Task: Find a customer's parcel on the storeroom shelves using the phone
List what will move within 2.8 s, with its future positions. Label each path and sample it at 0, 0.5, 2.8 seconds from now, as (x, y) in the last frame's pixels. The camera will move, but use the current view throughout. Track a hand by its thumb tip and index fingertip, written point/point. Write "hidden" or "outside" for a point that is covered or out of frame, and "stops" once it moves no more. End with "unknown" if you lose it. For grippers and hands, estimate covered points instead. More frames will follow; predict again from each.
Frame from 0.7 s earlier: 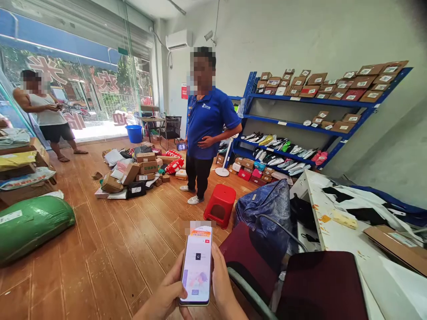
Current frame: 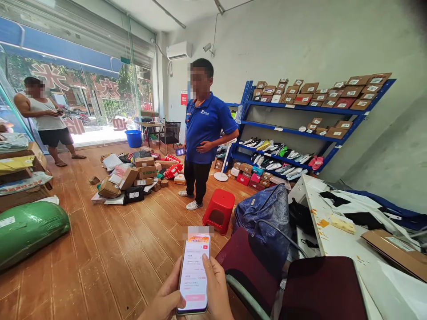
smartphone: (194, 272) (191, 271) (154, 207)
left hand: (182, 303)/(183, 256) (178, 295)/(179, 254) (151, 204)/(143, 207)
right hand: (203, 256)/(195, 258) (205, 264)/(198, 255) (159, 192)/(150, 201)

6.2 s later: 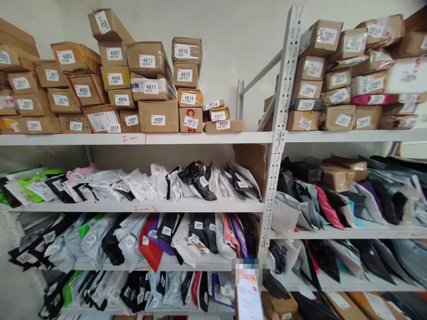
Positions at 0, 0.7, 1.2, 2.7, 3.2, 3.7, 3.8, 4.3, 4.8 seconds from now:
smartphone: hidden hidden (173, 206) (197, 206) (204, 204) (206, 200) (209, 200) (205, 197) (211, 200)
crumpled black plastic parcel: (193, 173) (193, 173) (193, 173) (193, 171) (197, 175) (192, 177) (191, 178) (187, 178) (187, 181)

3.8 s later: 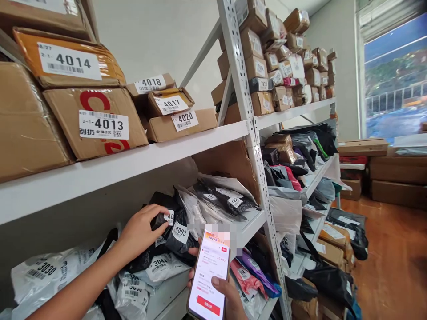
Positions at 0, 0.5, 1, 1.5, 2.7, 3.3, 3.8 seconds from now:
smartphone: (210, 275) (199, 273) (213, 271) (216, 278) (220, 282) (213, 288) (205, 285)
crumpled black plastic parcel: (150, 236) (142, 241) (144, 248) (143, 247) (143, 250) (146, 241) (145, 239)
left hand: (167, 219)/(168, 214) (164, 207)/(161, 207) (170, 236)/(178, 228) (171, 233)/(172, 227) (172, 233)/(171, 230) (164, 238)/(167, 231) (161, 239)/(166, 233)
right hand: (213, 279)/(197, 248) (204, 272)/(184, 249) (214, 271)/(196, 242) (232, 262)/(189, 255) (234, 265)/(196, 257) (225, 270)/(187, 266) (216, 273)/(179, 266)

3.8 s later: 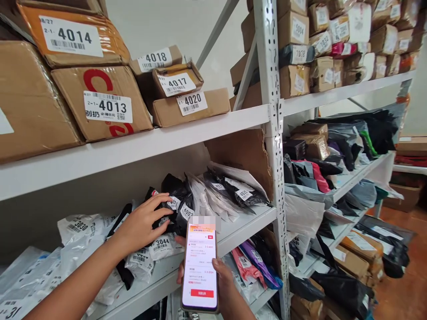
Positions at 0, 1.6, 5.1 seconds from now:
smartphone: (201, 266) (220, 239) outside
crumpled black plastic parcel: (155, 215) (165, 215) (154, 214)
left hand: (166, 218)/(172, 214) (186, 176)/(184, 182) (186, 297)/(183, 294)
right hand: (212, 258)/(180, 244) (229, 225)/(213, 221) outside/(305, 303)

